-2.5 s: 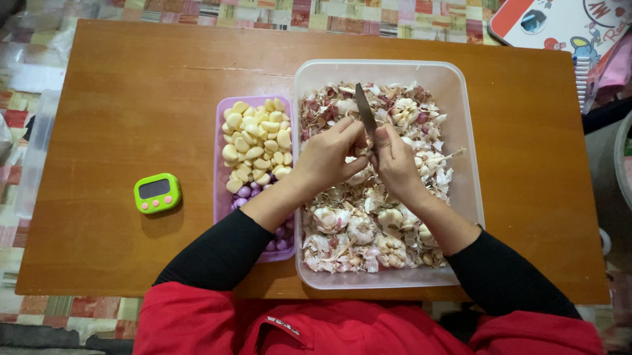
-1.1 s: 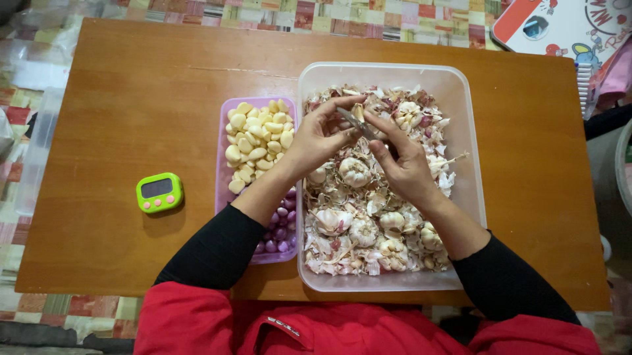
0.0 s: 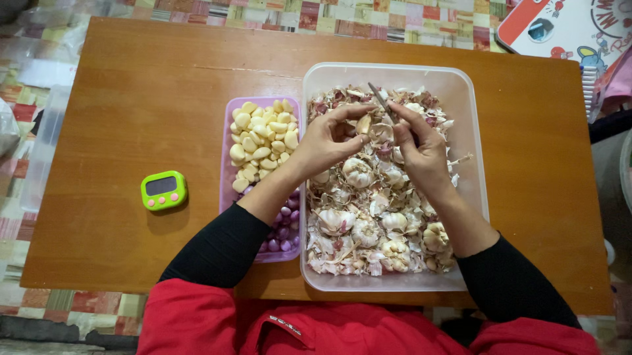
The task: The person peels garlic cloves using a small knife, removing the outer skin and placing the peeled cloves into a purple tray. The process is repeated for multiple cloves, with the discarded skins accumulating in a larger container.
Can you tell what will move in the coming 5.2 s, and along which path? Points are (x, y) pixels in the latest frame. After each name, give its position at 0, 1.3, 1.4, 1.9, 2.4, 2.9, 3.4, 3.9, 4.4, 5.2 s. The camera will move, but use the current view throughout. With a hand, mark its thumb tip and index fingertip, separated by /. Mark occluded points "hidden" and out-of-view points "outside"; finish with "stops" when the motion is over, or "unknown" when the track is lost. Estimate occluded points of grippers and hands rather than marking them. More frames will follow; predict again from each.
small knife: (391, 114) (374, 135) (375, 135) (374, 125) (375, 130) (377, 129) (375, 135) (374, 128) (391, 118) (381, 138)
left hand: (364, 140)/(373, 107) (362, 129)/(354, 106) (362, 130)/(353, 106) (366, 129)/(360, 110) (364, 125)/(356, 107) (363, 127)/(360, 107) (359, 124)/(362, 101) (360, 125)/(364, 105) (368, 131)/(373, 112) (372, 134)/(380, 108)
right hand: (395, 128)/(390, 106) (375, 145)/(374, 118) (374, 143)/(374, 118) (379, 139)/(372, 117) (378, 143)/(378, 112) (380, 138)/(378, 116) (376, 146)/(378, 119) (378, 139)/(375, 119) (394, 129)/(393, 108) (385, 148)/(389, 118)

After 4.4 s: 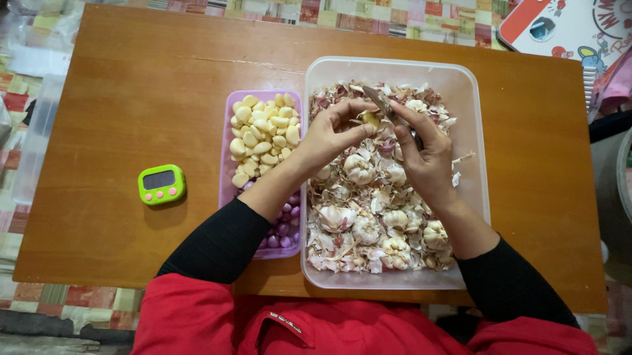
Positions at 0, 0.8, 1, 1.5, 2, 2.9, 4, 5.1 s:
small knife: (393, 116) (383, 137) (383, 133) (377, 127) (380, 129) (400, 119) (383, 123) (404, 106)
left hand: (370, 129)/(375, 110) (373, 132)/(382, 106) (368, 128)/(372, 106) (361, 120)/(369, 104) (370, 131)/(365, 117) (363, 119)/(361, 102) (370, 130)/(361, 118) (374, 141)/(378, 125)
right hand: (397, 128)/(396, 107) (386, 146)/(391, 116) (385, 142)/(386, 116) (386, 137)/(374, 120) (386, 140)/(379, 118) (401, 128)/(398, 109) (393, 130)/(379, 115) (412, 122)/(405, 97)

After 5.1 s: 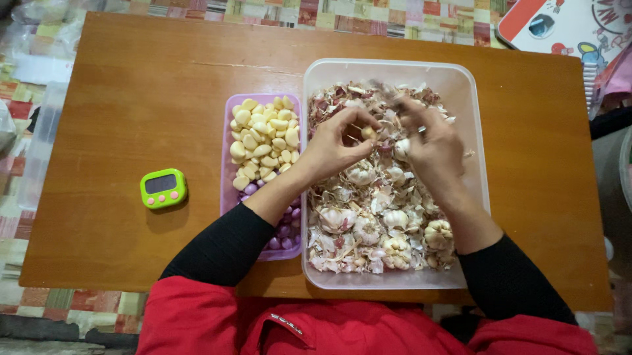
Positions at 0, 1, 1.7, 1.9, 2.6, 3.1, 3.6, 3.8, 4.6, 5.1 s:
small knife: (401, 106) (376, 135) (409, 103) (415, 103) (381, 134) (396, 116) (417, 107) (431, 98) (394, 122) (392, 123)
garlic clove: (368, 132) (364, 122) (372, 118) (368, 114) (368, 120) (373, 118) (371, 121) (370, 117) (278, 74) hidden
left hand: (372, 142)/(376, 126) (361, 131)/(367, 112) (368, 128)/(369, 111) (366, 122)/(363, 104) (367, 128)/(372, 112) (370, 129)/(371, 111) (372, 131)/(371, 114) (370, 126)/(369, 112) (286, 80)/(280, 64) (296, 109)/(299, 103)
right hand: (410, 122)/(402, 98) (379, 145)/(376, 119) (418, 118)/(408, 100) (420, 113)/(407, 102) (382, 142)/(379, 117) (400, 127)/(392, 106) (418, 117)/(411, 98) (436, 107)/(427, 94) (396, 130)/(396, 107) (393, 132)/(394, 109)

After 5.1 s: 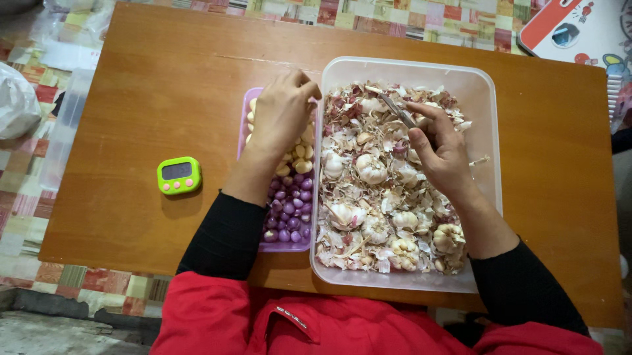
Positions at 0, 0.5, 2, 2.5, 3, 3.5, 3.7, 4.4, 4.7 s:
small knife: (409, 121) (417, 113) (410, 115) (404, 122) (392, 124) (397, 127) (399, 130) (401, 124) (403, 123)
garlic clove: hidden hidden hidden (377, 127) (378, 127) (388, 136) (390, 142) (388, 138) (378, 124)
left hand: (313, 103)/(317, 97) (355, 128)/(368, 122) (377, 142)/(373, 127) (378, 136)/(381, 120) (380, 136)/(375, 121) (390, 145)/(381, 134) (392, 150)/(383, 139) (388, 148)/(389, 134) (379, 135)/(381, 120)
right hand: (410, 130)/(412, 107) (420, 124)/(422, 103) (414, 123)/(409, 108) (414, 129)/(399, 115) (402, 135)/(387, 116) (406, 136)/(387, 138) (405, 140)/(386, 140) (410, 131)/(393, 148) (410, 131)/(392, 118)

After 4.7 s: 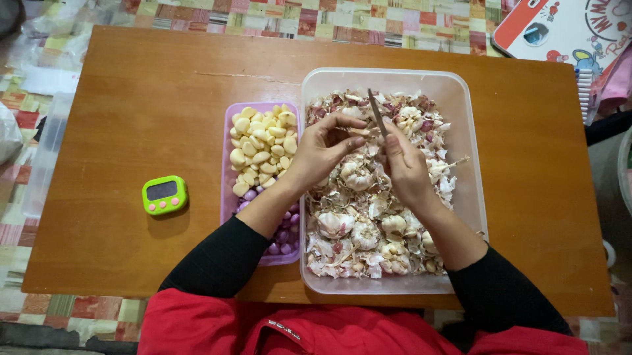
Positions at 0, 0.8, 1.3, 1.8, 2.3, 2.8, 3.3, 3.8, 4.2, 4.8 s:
small knife: (383, 129) (368, 139) (364, 140) (364, 135) (389, 117) (393, 114) (364, 142) (364, 139) (378, 126) (381, 125)
garlic clove: (359, 131) (355, 124) (354, 121) (357, 121) (366, 132) (358, 125) (355, 119) (354, 121) (364, 130) (355, 117)
left hand: (361, 141)/(362, 126) (355, 136)/(353, 109) (352, 135)/(356, 107) (360, 139)/(362, 103) (366, 149)/(370, 117) (362, 144)/(362, 109) (356, 138)/(355, 105) (356, 139)/(354, 110) (363, 145)/(364, 118) (354, 135)/(353, 106)
right hand: (390, 137)/(373, 124) (368, 150)/(364, 125) (367, 150)/(363, 128) (373, 148)/(362, 131) (396, 130)/(388, 111) (400, 125)/(387, 116) (368, 153)/(366, 128) (368, 150)/(364, 128) (381, 138)/(378, 117) (386, 139)/(385, 120)

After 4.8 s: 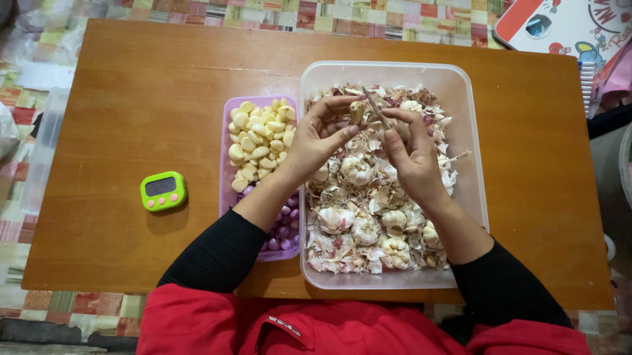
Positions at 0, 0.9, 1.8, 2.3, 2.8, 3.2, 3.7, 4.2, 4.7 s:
small knife: (383, 120) (393, 113) (374, 129) (374, 130) (372, 129) (377, 129) (376, 139) (380, 136) (398, 121)
garlic clove: (357, 112) (365, 122) (359, 127) (355, 116) (357, 118) (362, 121) (357, 123) (357, 117) (348, 108)
left hand: (355, 130)/(355, 100) (364, 139)/(365, 109) (358, 134)/(360, 121) (352, 121)/(349, 107) (357, 130)/(355, 106) (361, 134)/(363, 112) (357, 131)/(365, 118) (354, 125)/(361, 112) (345, 115)/(351, 98)
right hand: (388, 134)/(387, 115) (399, 126)/(389, 107) (383, 140)/(372, 120) (384, 140)/(371, 122) (382, 139)/(370, 122) (388, 136)/(372, 121) (387, 138)/(366, 127) (392, 137)/(372, 120) (404, 125)/(387, 119)

